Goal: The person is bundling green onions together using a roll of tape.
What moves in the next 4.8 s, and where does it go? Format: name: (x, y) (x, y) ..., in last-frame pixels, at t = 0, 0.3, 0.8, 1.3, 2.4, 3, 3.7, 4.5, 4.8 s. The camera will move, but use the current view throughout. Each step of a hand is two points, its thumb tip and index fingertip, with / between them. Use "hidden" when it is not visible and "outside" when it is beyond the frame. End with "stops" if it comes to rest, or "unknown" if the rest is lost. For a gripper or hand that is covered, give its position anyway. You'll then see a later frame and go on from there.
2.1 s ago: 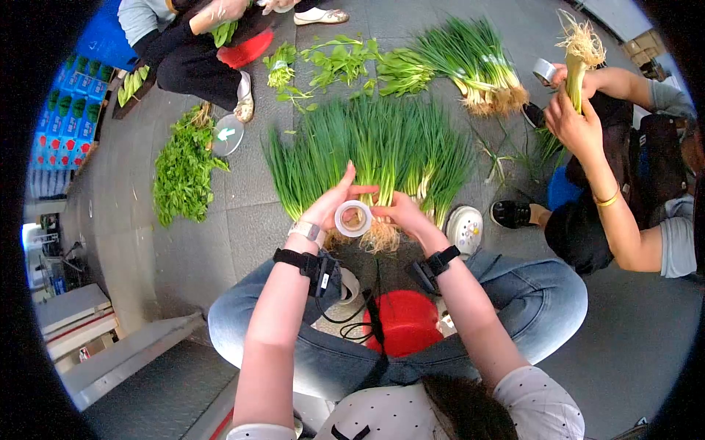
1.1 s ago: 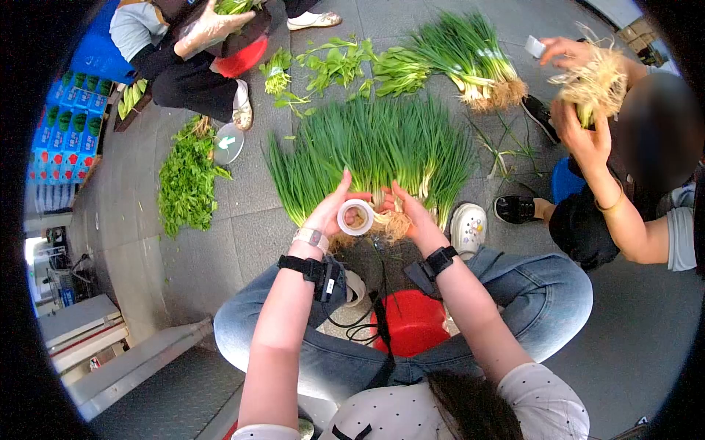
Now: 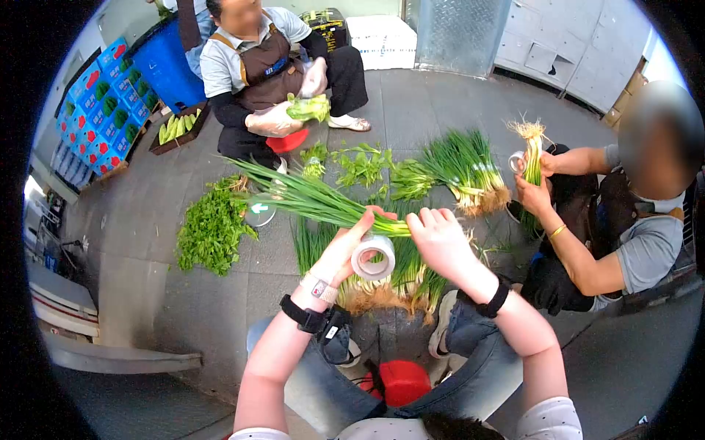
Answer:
roll of clear tape: (373, 258) (385, 255) (381, 256) (375, 254) (365, 247) (371, 251) (381, 253) (369, 257) (361, 262)
bunch of green onions: (358, 217) (361, 211) (358, 218) (352, 217) (371, 200) (366, 206) (372, 208) (390, 202) (386, 226)
left hand: (366, 211)/(383, 207) (383, 207)/(392, 207) (385, 212)/(386, 212) (372, 212)/(377, 212) (379, 224)/(385, 208) (384, 224)/(373, 231) (393, 226)/(391, 228) (385, 235)/(385, 233) (382, 247)/(386, 235)
right hand: (424, 234)/(419, 226) (406, 233)/(397, 201) (402, 231)/(400, 220) (398, 238)/(381, 217) (405, 225)/(385, 220) (383, 229)/(388, 222) (394, 225)/(399, 223) (413, 214)/(406, 229) (407, 234)/(401, 260)

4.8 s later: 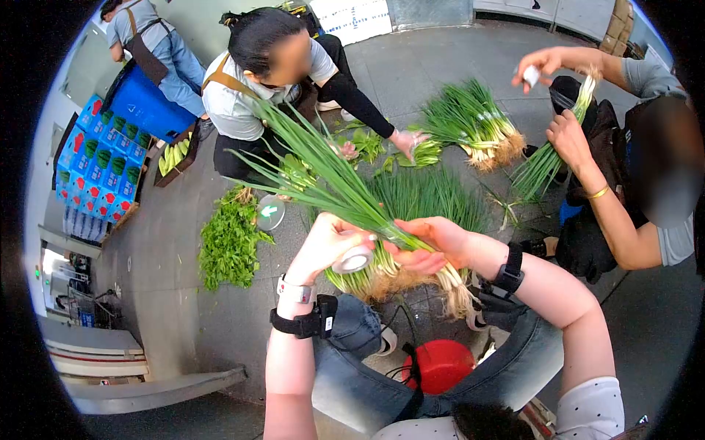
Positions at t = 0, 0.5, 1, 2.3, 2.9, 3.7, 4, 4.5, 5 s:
roll of clear tape: (352, 260) (360, 249) (368, 250) (372, 244) (374, 244) (364, 250) (387, 252) (380, 246) (381, 259)
bunch of green onions: (369, 214) (363, 200) (362, 198) (359, 200) (377, 191) (366, 203) stops
left hand: (373, 238)/(376, 223) (369, 212)/(369, 220) (377, 206)/(378, 225) (379, 209)/(380, 224) (383, 215)/(389, 220) (369, 204)/(369, 217) (390, 209)/(387, 219) (385, 209)/(383, 210) (397, 226)/(400, 231)
right hand: (397, 219)/(394, 252) (388, 206)/(385, 211) (387, 222)/(391, 195) (387, 227)/(391, 202) (410, 207)/(404, 186) (389, 219)/(385, 203) (392, 220)/(394, 196) (394, 219)/(392, 196) (403, 211)/(397, 191)

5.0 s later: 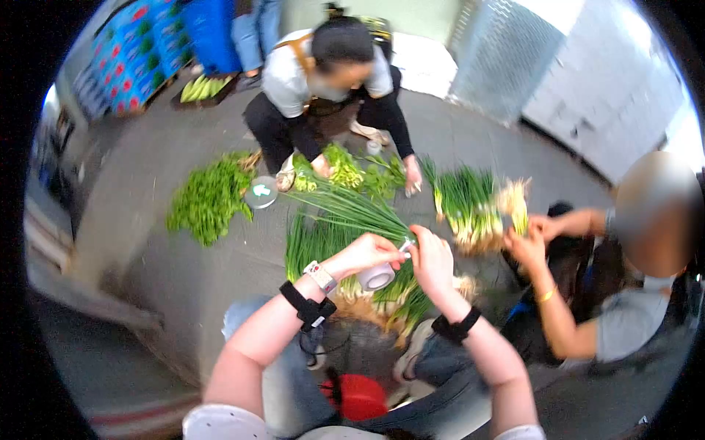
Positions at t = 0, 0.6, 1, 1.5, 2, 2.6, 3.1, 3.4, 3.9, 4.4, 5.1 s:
roll of clear tape: (376, 276) (369, 259) (378, 260) (372, 253) (383, 256) (373, 256) (372, 268) (371, 275) (371, 287) (373, 280) (351, 293)
bunch of green onions: (386, 225) (383, 226) (398, 228) (400, 236) (403, 236) (400, 240) (383, 253) (384, 261) (412, 248) (398, 241) (410, 228)
left hand: (402, 256)/(400, 261) (389, 243)/(384, 242) (397, 248)/(387, 247) (394, 244)/(390, 242) (397, 250)/(391, 249) (386, 255)/(382, 252) (373, 255)/(370, 252) (371, 260)/(366, 258) (394, 271)/(389, 277) (393, 260)/(391, 266) (368, 275)/(359, 280)
right hand: (411, 246)/(415, 230) (398, 247)/(401, 226) (406, 240)/(405, 244) (408, 241)/(404, 246) (403, 243)/(398, 248) (395, 246)/(392, 249) (383, 264)/(391, 270) (381, 276)/(389, 283) (412, 254)/(412, 259) (403, 252)/(397, 252) (406, 250)/(410, 237)

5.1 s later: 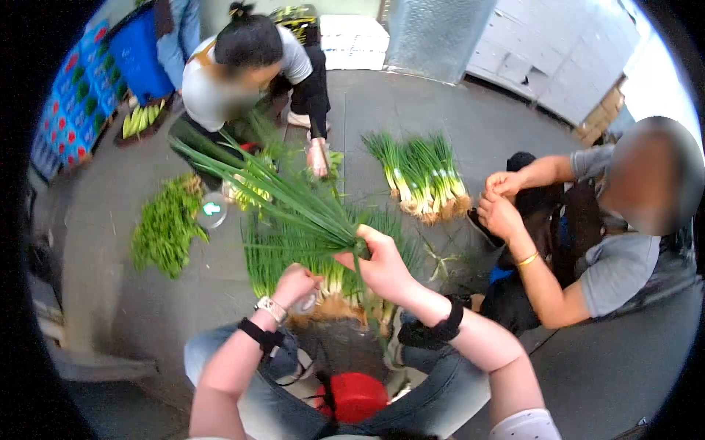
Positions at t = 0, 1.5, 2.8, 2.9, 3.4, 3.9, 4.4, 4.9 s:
roll of clear tape: (307, 300) (273, 267) (272, 267) (273, 265) (280, 279) (319, 284) (308, 278) (290, 286)
bunch of green onions: hidden (334, 264) (335, 267) (336, 268) (344, 257) (326, 238) (299, 223) (288, 221)
left hand: (320, 279)/(313, 285) (282, 239)/(283, 246) (280, 235)/(283, 244) (280, 235)/(283, 244) (289, 245)/(292, 254) (323, 247)/(331, 257) (296, 237)/(311, 244) (290, 241)/(304, 253)
right hand: (336, 255)/(339, 239) (327, 283)/(344, 281) (329, 283)/(330, 289) (336, 283)/(332, 292) (345, 267)/(351, 274) (356, 272)/(363, 257) (336, 268)/(347, 250) (328, 266)/(321, 265)

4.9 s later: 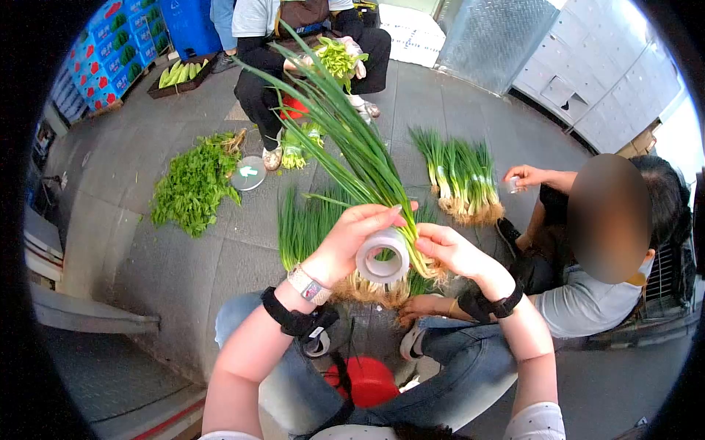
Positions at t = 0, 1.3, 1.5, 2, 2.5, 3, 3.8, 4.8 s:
roll of clear tape: (382, 256) (385, 266) (374, 254) (376, 265) (374, 260) (335, 214) (350, 229) (360, 254)
bunch of green onions: (386, 192) (425, 203) (447, 192) (424, 197) (405, 208) (423, 234) (433, 251) (383, 191)
left hand: (392, 212)/(402, 226) (405, 236)/(407, 243) (390, 222)/(392, 229) (400, 235)/(399, 242) (391, 224)/(392, 242) (315, 164)/(325, 191) (319, 183)/(337, 211) (367, 205)/(366, 242)
right hand: (414, 243)/(402, 241) (423, 220)/(421, 210) (434, 214)/(434, 201) (423, 225)/(425, 219) (420, 233)/(427, 225) (413, 248)/(417, 248) (438, 266)/(443, 265) (392, 207)/(400, 195)

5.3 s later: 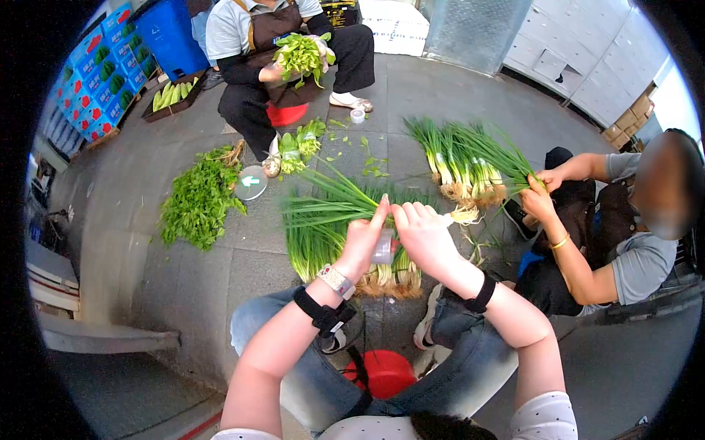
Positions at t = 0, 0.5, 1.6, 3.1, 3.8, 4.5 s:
roll of clear tape: (382, 246) (383, 234) (368, 236) (372, 241) (368, 239) (380, 243)
bunch of green onions: (371, 209) (366, 205) (354, 205) (368, 205) (372, 199) (374, 192)
left hand: (384, 201)/(391, 229) (378, 196)/(384, 193) (373, 189)/(374, 201) (384, 208)/(385, 211) (384, 219)/(394, 200) (390, 209)/(379, 226)
right hand: (403, 229)/(400, 211) (407, 222)/(397, 195) (393, 223)/(384, 201) (398, 223)/(394, 198) (408, 218)/(392, 226) (389, 214)/(385, 210)

